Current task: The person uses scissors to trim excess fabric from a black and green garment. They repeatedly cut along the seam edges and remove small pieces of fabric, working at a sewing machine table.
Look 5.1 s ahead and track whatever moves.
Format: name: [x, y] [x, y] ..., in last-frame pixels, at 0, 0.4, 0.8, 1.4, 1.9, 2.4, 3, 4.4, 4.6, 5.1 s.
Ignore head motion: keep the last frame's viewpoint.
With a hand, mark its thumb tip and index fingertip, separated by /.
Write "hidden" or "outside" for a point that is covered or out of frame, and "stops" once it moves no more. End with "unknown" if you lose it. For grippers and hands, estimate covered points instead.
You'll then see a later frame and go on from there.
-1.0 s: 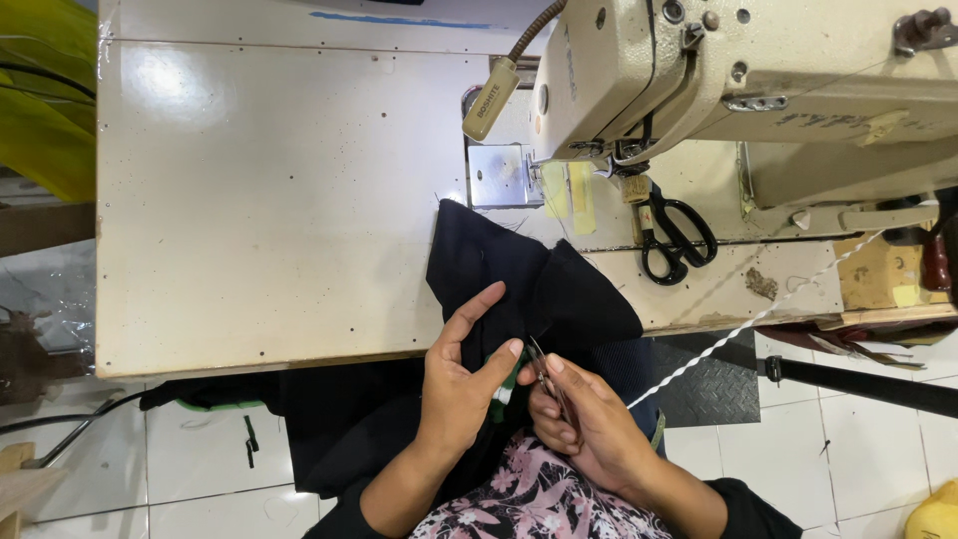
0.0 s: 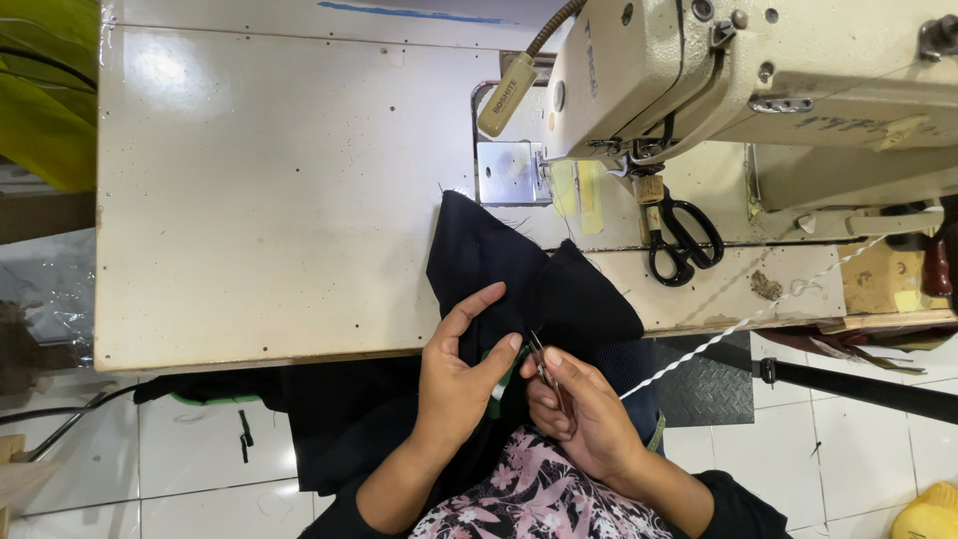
small metal thread snips: [543, 365] [540, 359] [538, 358] [538, 358] [538, 357] [543, 356] [540, 366] [564, 313] [562, 348] [542, 360]
right hand: [550, 351]/[525, 375] [548, 348]/[528, 375] [547, 351]/[531, 379] [548, 351]/[527, 378] [547, 350]/[529, 378] [552, 345]/[534, 373] [549, 357]/[528, 385] [536, 321]/[548, 297] [574, 352]/[543, 354] [555, 356]/[525, 369]

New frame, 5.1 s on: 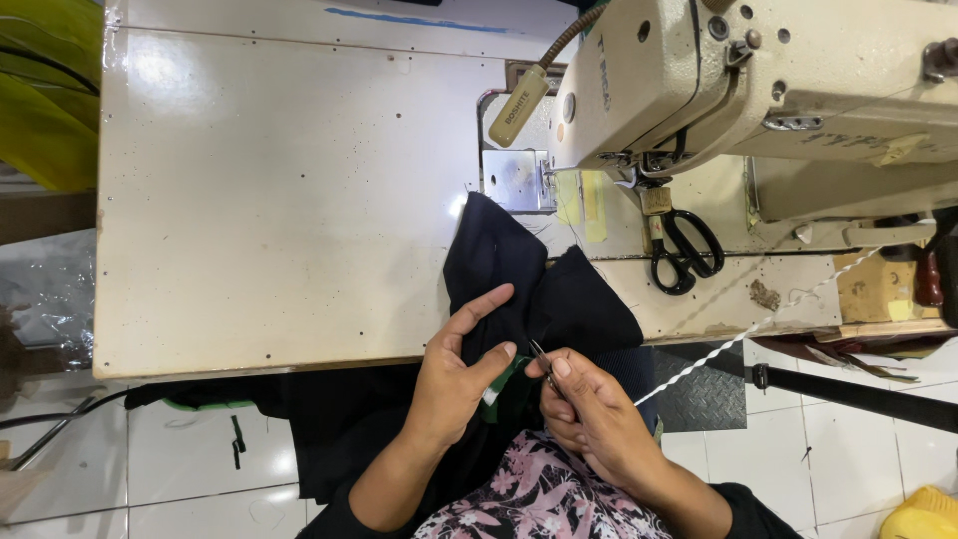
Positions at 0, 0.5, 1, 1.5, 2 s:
small metal thread snips: [545, 367] [541, 365] [540, 362] [540, 361] [593, 364]
right hand: [559, 363]/[528, 375] [552, 362]/[524, 375] [552, 358]/[525, 371] [549, 358]/[526, 370] [606, 374]/[578, 367]

